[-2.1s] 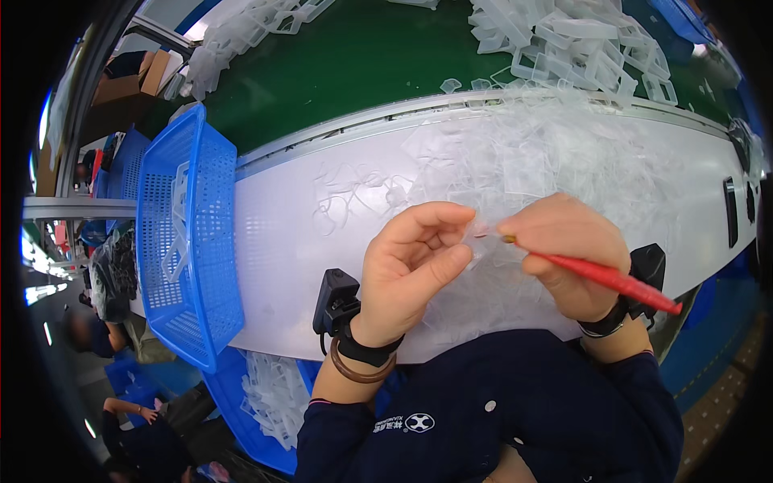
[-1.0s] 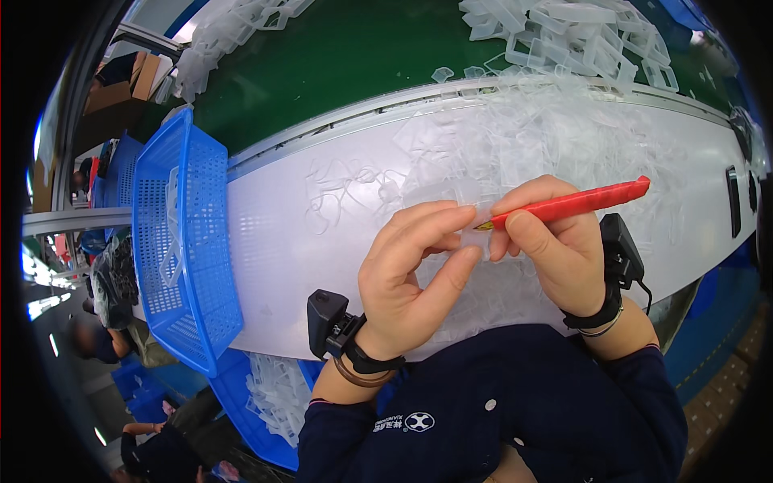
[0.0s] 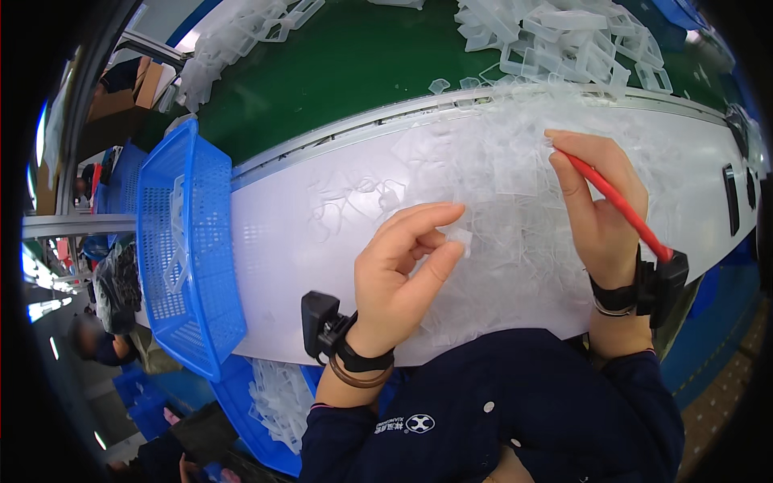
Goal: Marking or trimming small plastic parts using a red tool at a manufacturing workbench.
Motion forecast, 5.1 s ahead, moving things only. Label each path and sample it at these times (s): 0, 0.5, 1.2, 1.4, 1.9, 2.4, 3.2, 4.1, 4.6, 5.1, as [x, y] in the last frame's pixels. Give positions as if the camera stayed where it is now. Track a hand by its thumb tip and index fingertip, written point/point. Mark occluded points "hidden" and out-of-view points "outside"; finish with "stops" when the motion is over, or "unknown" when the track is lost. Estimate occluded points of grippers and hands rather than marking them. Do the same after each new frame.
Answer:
red craft knife: [616, 199] [576, 244] [568, 234] [567, 262] [601, 201] [592, 254] [538, 181] [541, 156] [558, 104] [559, 110]
clear plastic frame: [454, 239] [455, 251] [460, 271] [461, 272] [455, 256] [432, 193] [167, 297] stops
clear plastic frame: hidden hidden hidden hidden hidden hidden [159, 145] [159, 145] [180, 136] [193, 131]
left hand: [448, 247]/[451, 208] [449, 253]/[448, 213] [453, 247]/[454, 223] [457, 243]/[456, 222] [453, 258]/[442, 221] [419, 265]/[437, 277] [193, 283]/[168, 271] [197, 325]/[160, 311] [188, 112]/[175, 116] [201, 131]/[176, 134]
right hand: [547, 167]/[561, 143] [498, 261]/[495, 238] [492, 252]/[486, 231] [488, 262]/[489, 240] [532, 180]/[536, 165] [518, 295]/[512, 281] [491, 196]/[487, 195] [507, 154]/[496, 154] [543, 110]/[539, 122] [560, 129]/[557, 138]

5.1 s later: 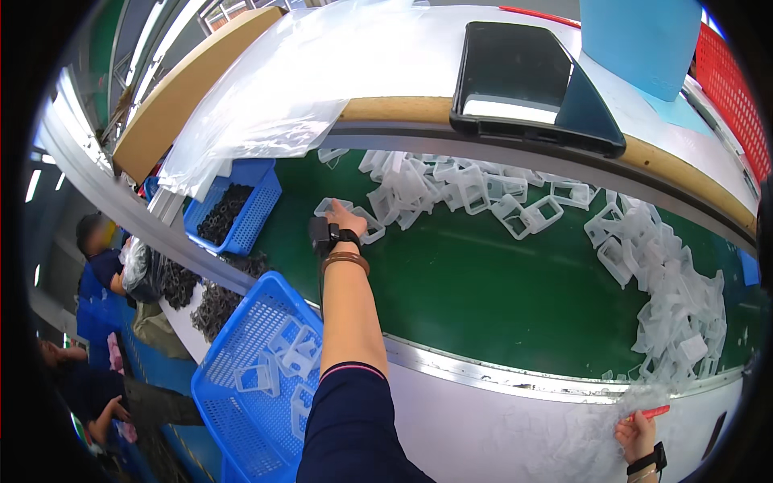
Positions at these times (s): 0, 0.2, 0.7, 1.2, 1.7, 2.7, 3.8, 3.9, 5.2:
red craft knife: [650, 413] [649, 415] [648, 416] [643, 415] [675, 398] [656, 396] stops
pile of clear plastic frames: [628, 235] [631, 246] [670, 282] [667, 299] [673, 303] [642, 226] stops
bunch of clear plastic frames: hidden hidden hidden [382, 159] [382, 159] [382, 159] [395, 150] [396, 147] [342, 131]
clear plastic frame: [350, 217] [362, 195] hidden hidden hidden hidden hidden hidden hidden
left hand: [359, 226]/[328, 203] [353, 186]/[350, 186] [491, 184]/[488, 176] [689, 257]/[694, 238] [703, 277]/[708, 251] [244, 453]/[236, 441] [251, 446]/[226, 423] [251, 446]/[226, 423] [253, 442]/[242, 431]
right hand: [640, 410]/[636, 414] [642, 410]/[635, 415] [637, 414]/[630, 417] [629, 417]/[621, 422] [665, 401]/[659, 405] [690, 298]/[698, 286] [399, 156]/[394, 141] [402, 151]/[397, 138] [353, 143]/[351, 135]

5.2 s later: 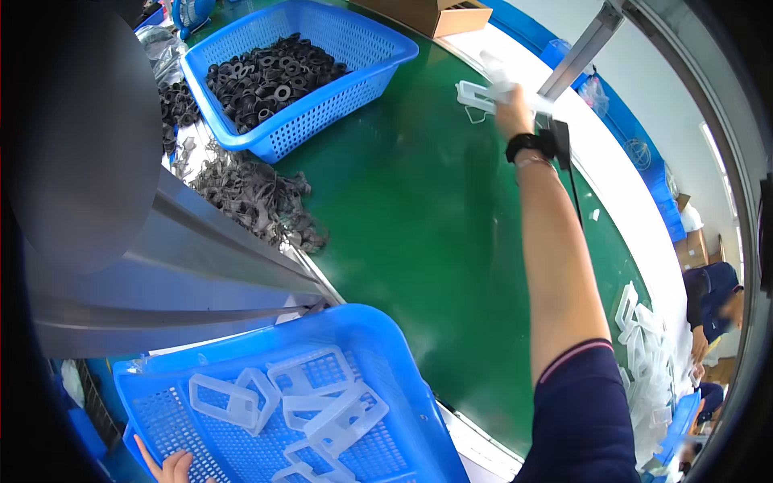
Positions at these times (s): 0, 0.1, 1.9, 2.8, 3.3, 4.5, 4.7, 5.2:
pile of clear plastic frames: [647, 368] [647, 368] [622, 435] [629, 435] stops
bunch of clear plastic frames: [502, 82] [481, 109] [642, 340] hidden hidden hidden hidden hidden
left hand: [211, 480]/[190, 457] [212, 481]/[189, 458] outside/[502, 482] [492, 482]/[502, 465] outside unknown
right hand: [505, 107]/[507, 96] [482, 115]/[481, 104] [637, 423]/[649, 402] outside outside outside outside outside

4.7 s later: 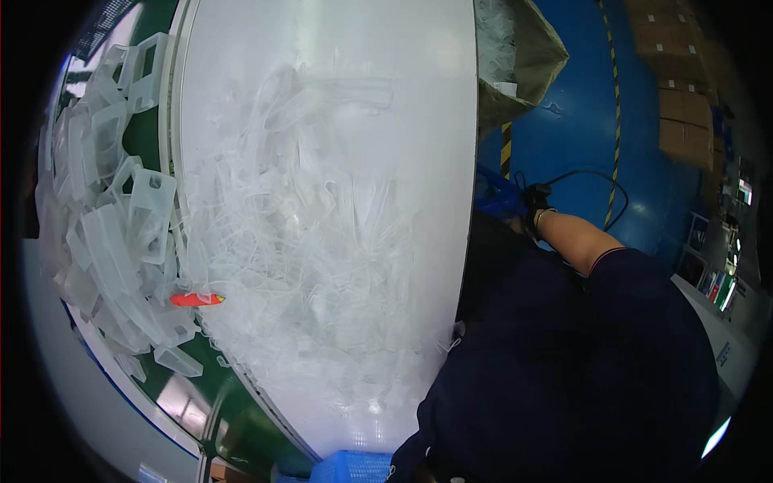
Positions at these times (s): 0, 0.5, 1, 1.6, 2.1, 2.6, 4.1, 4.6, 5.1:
red craft knife: [196, 299] [196, 299] [196, 299] [196, 299] [196, 299] [196, 299] [196, 299] [196, 299] [164, 281]
blue plastic stool: [498, 196] [502, 193] [499, 188] [490, 180] hidden hidden hidden hidden hidden
right hand: [506, 212]/[510, 204] [591, 235]/[595, 230] [526, 220]/[520, 209] [558, 236]/[556, 230] [565, 105]/[562, 100] [409, 49]/[385, 32] unknown

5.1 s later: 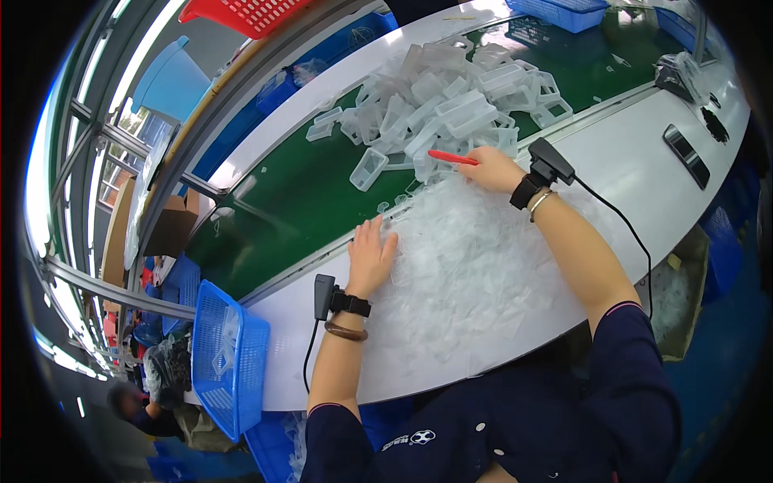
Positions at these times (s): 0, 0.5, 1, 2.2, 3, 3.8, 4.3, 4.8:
red craft knife: [453, 157] [571, 128] [574, 130] [589, 147] stops
heap of clear plastic trimmings: [471, 260] [505, 251] [500, 261] [395, 313] [399, 317] [576, 231] [699, 288] [696, 317]
left hand: [396, 239]/[379, 217] [494, 216]/[483, 178] [499, 227]/[481, 199] [399, 360]/[391, 310] [402, 341]/[388, 298] [549, 254]/[533, 193] [678, 298]/[695, 274] [685, 301]/[709, 290]
right hand: [462, 172]/[467, 175] [569, 137]/[571, 149] [578, 142]/[576, 145] [395, 326]/[378, 291] [422, 322]/[390, 295] [531, 232]/[548, 199] [675, 287]/[687, 279] [636, 331]/[648, 321]

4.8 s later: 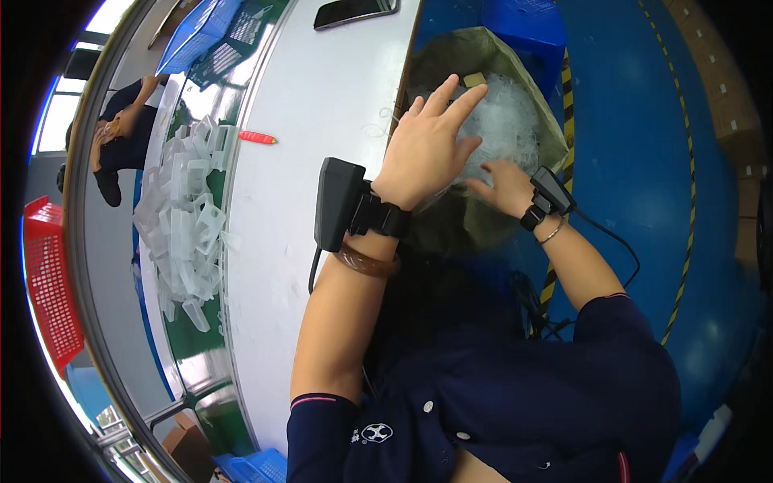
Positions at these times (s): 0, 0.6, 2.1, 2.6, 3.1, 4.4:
left hand: [462, 132]/[477, 88] [266, 287]/[252, 258] [324, 392]/[306, 376] [251, 353]/[240, 347] [271, 376]/[265, 375] [318, 450]/[315, 451]
right hand: [489, 181]/[491, 160] [503, 264]/[495, 264] [323, 365]/[310, 363] [245, 314]/[237, 316] [278, 340]/[276, 341] [325, 342]/[315, 348]

